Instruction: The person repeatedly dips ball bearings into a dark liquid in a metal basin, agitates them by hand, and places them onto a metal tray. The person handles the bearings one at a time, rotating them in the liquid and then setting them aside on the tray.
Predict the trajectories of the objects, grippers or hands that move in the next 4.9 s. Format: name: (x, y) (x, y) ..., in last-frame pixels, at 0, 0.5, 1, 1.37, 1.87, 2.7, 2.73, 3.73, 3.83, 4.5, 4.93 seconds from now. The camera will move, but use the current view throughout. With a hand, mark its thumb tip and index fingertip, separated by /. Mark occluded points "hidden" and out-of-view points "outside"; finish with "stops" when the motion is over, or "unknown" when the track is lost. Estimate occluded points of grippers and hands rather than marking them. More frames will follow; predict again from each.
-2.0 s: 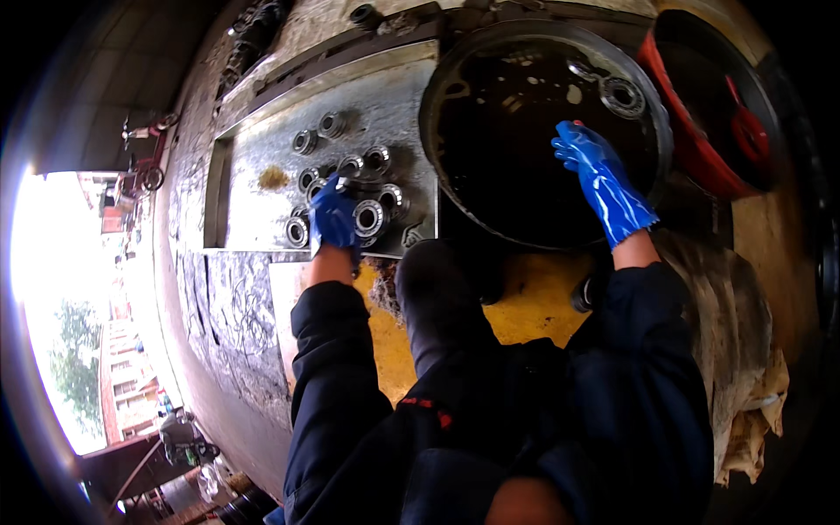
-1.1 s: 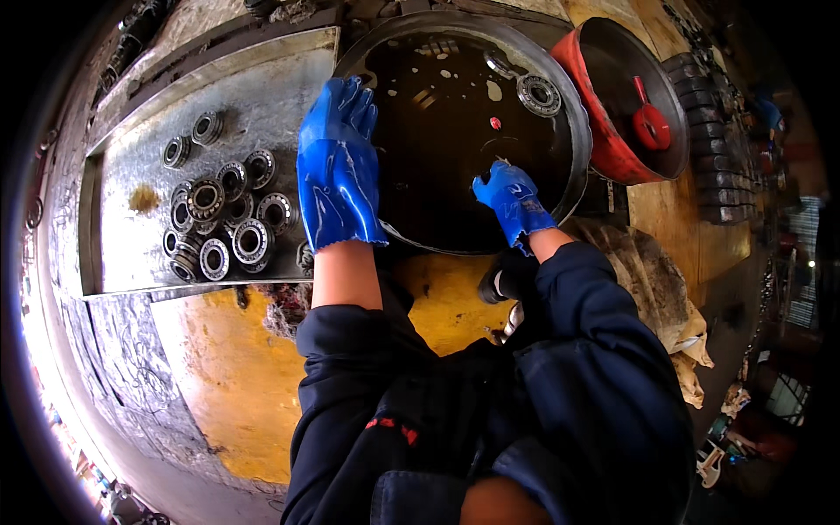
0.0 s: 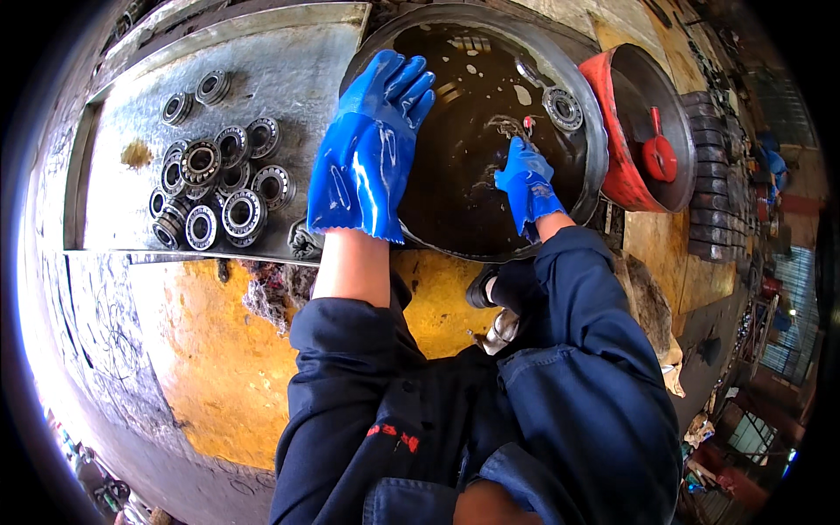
large steel roller bearing: hidden hidden (506, 159) (469, 199) (465, 203) hidden hidden hidden hidden (487, 177) hidden
left hand: (368, 73)/(393, 56) (385, 67)/(412, 58) (379, 65)/(409, 54) (365, 71)/(391, 53) (360, 74)/(388, 46) (350, 69)/(383, 51) (355, 65)/(389, 49) (371, 62)/(403, 47) (374, 64)/(405, 50) (376, 60)/(407, 45) (380, 49)/(406, 42)
right hand: (496, 172)/(518, 145) (497, 165)/(510, 165) (509, 181)/(497, 177) (490, 190)/(485, 185) (482, 187)/(484, 182) (460, 211)/(446, 202) (458, 209)/(445, 200) (469, 210)/(482, 200) (473, 211)/(486, 197) (484, 202)/(484, 201) (498, 206)/(502, 196)

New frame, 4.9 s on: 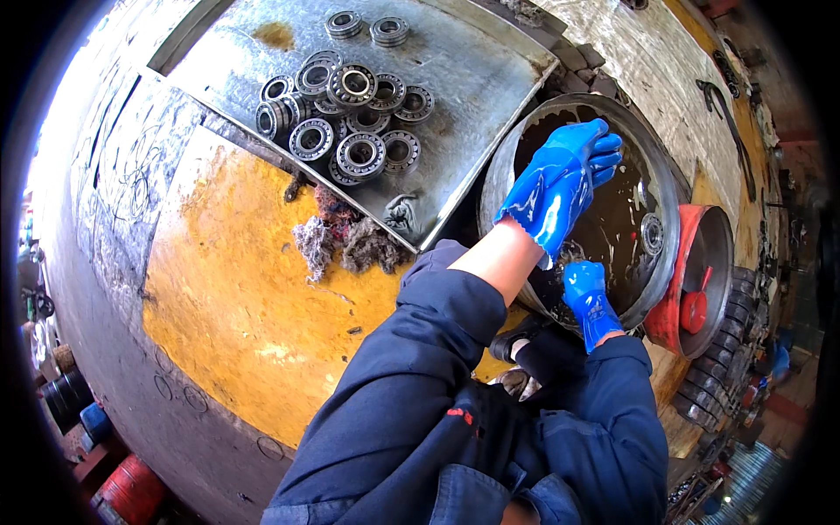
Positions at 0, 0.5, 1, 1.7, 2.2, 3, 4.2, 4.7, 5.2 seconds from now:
left hand: (597, 122)/(607, 127) (612, 122)/(629, 142) (589, 260)/(576, 226) (546, 263)/(538, 236) (531, 250)/(523, 222) (543, 260)/(538, 235) (551, 267)/(542, 241) (553, 264)/(544, 246) (545, 267)/(543, 246)
right hand: (565, 282)/(571, 276) (566, 293)/(569, 282) (552, 261)/(551, 259) (541, 261)/(546, 256) (525, 254)/(528, 248) (532, 262)/(535, 258) (560, 263)/(562, 260) (561, 268)/(562, 266) (563, 270)/(564, 270)

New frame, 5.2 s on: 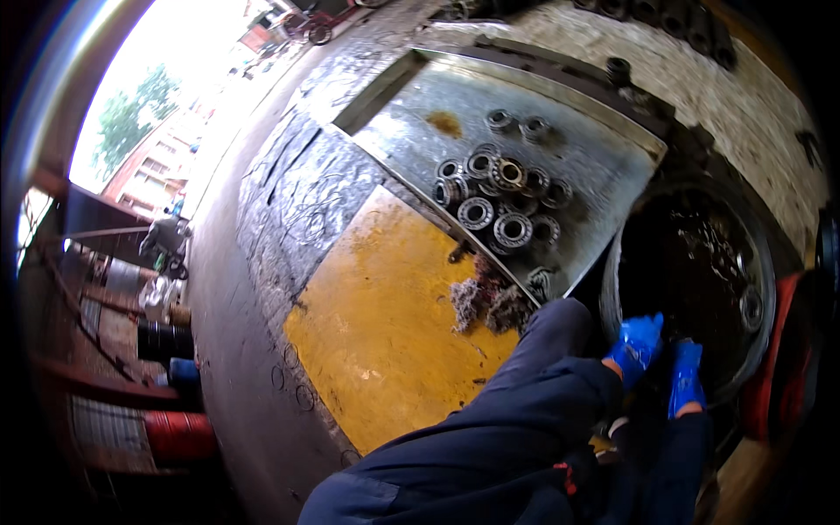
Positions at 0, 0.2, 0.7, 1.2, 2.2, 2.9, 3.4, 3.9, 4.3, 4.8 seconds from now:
right hand: (675, 351)/(677, 352) (680, 347)/(683, 348) (678, 352)/(682, 350) (677, 354)/(681, 351) (680, 346)/(681, 345) (695, 345)/(694, 345) stops

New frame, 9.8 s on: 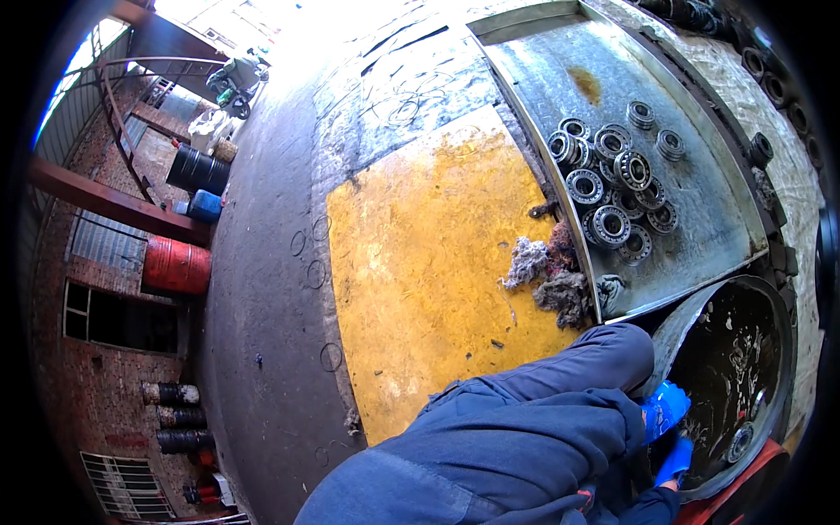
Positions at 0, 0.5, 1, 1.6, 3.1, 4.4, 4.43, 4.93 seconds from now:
left hand: (671, 412)/(673, 405) (675, 415)/(677, 408) (673, 415)/(677, 406) (671, 410)/(671, 405) (669, 404)/(673, 388) stops
right hand: (682, 428)/(671, 423) (685, 426)/(675, 421) (684, 427)/(674, 424) (681, 425)/(675, 425) (662, 427)/(665, 424) stops

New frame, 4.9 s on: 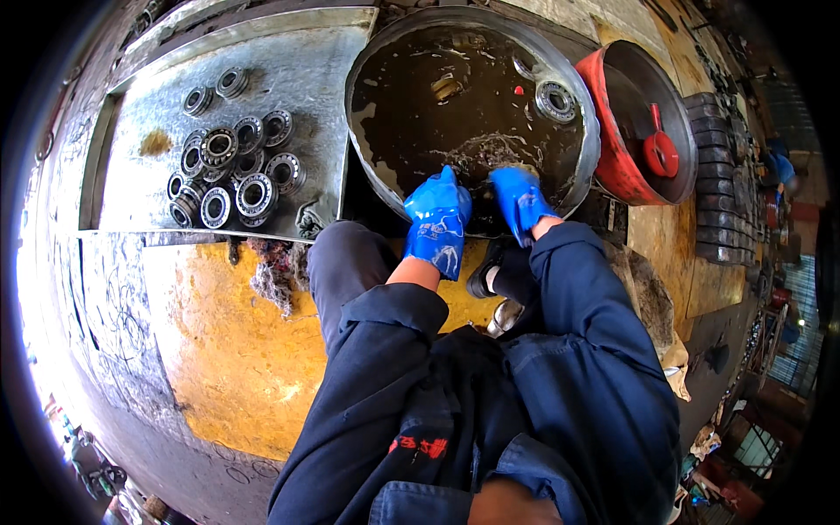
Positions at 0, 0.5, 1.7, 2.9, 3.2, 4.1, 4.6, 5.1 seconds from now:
large steel roller bearing: hidden hidden hidden (485, 162) (508, 138) (521, 119) (508, 126) (491, 143)
left hand: (462, 187)/(449, 175) (460, 188)/(446, 177) (463, 187)/(449, 174) (458, 190)/(444, 174) (457, 188)/(441, 170) (447, 169)/(442, 161) (484, 131)/(483, 117) (473, 131)/(468, 120)
right hand: (496, 190)/(498, 187) (491, 188)/(494, 183) (485, 189)/(491, 185) (499, 161)/(506, 160) (528, 146)/(528, 147) (540, 134)/(533, 122) (533, 135)/(526, 127) (519, 149)/(511, 141)

